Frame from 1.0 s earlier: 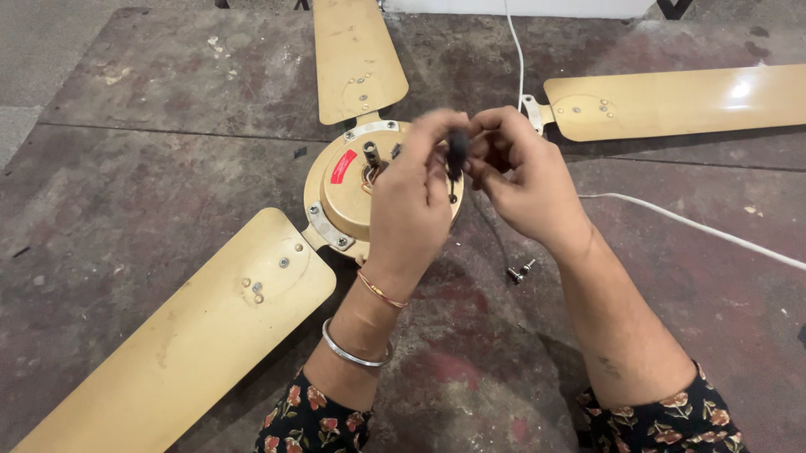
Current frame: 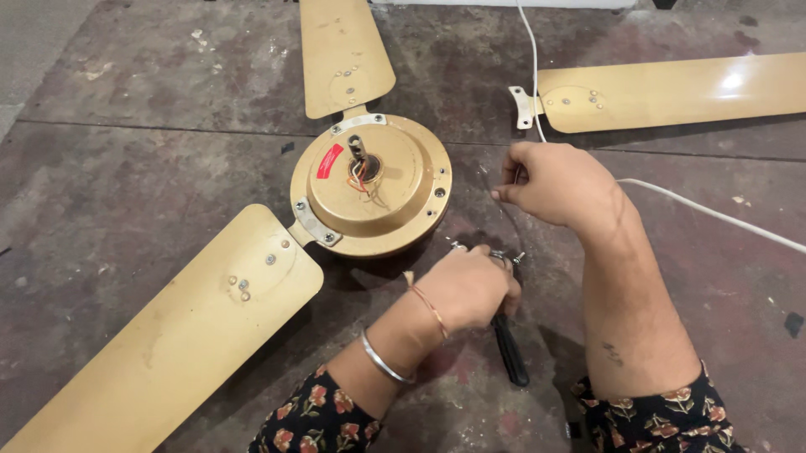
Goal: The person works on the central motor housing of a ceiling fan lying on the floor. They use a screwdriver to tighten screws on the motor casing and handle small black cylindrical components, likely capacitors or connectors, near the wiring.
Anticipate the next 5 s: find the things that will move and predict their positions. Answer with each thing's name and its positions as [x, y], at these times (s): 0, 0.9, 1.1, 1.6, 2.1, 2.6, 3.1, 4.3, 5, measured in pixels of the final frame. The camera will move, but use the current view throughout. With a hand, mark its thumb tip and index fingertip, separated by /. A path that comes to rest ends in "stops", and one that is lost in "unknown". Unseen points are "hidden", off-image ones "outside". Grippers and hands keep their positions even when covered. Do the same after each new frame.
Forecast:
black-handled screwdriver: [502, 332] [442, 142] [442, 140] [445, 140] [443, 139] [445, 140] [446, 140] [427, 133] [450, 140]
left hand: [485, 311]/[503, 312] [446, 160]/[445, 137] [443, 156]/[445, 132] [445, 159]/[444, 142] [441, 160]/[447, 136] [439, 160]/[449, 132] [440, 160]/[451, 143] [436, 166]/[431, 134] [438, 159]/[436, 135]
right hand: [497, 194]/[513, 179] [460, 139]/[470, 63] [460, 140]/[472, 60] [459, 143]/[465, 70] [458, 145]/[458, 81] [458, 142]/[457, 87] [459, 142]/[462, 72] [428, 135]/[420, 100] [450, 145]/[434, 110]

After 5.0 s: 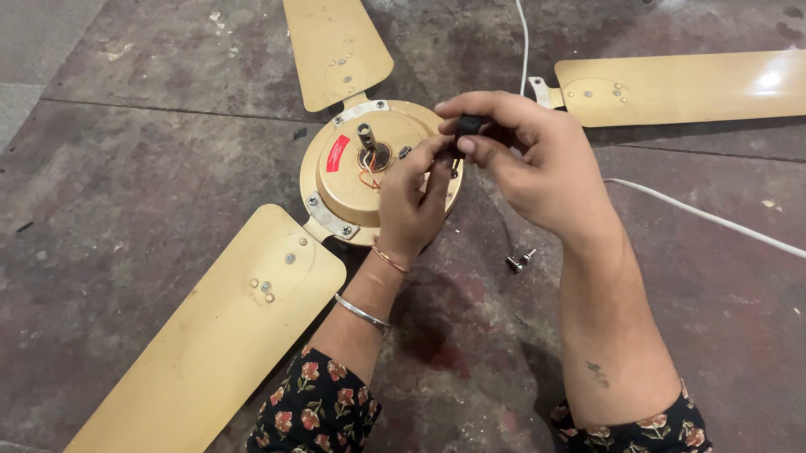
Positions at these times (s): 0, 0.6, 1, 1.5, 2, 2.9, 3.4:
black-handled screwdriver: [463, 138] [469, 131] [458, 130] [469, 135] [446, 139] [460, 133] [456, 138]
right hand: [463, 144]/[448, 109] [453, 139]/[451, 108] [450, 139]/[461, 95] [439, 139]/[460, 106] [423, 147]/[448, 113] [449, 137]/[448, 99] [421, 144]/[457, 103]

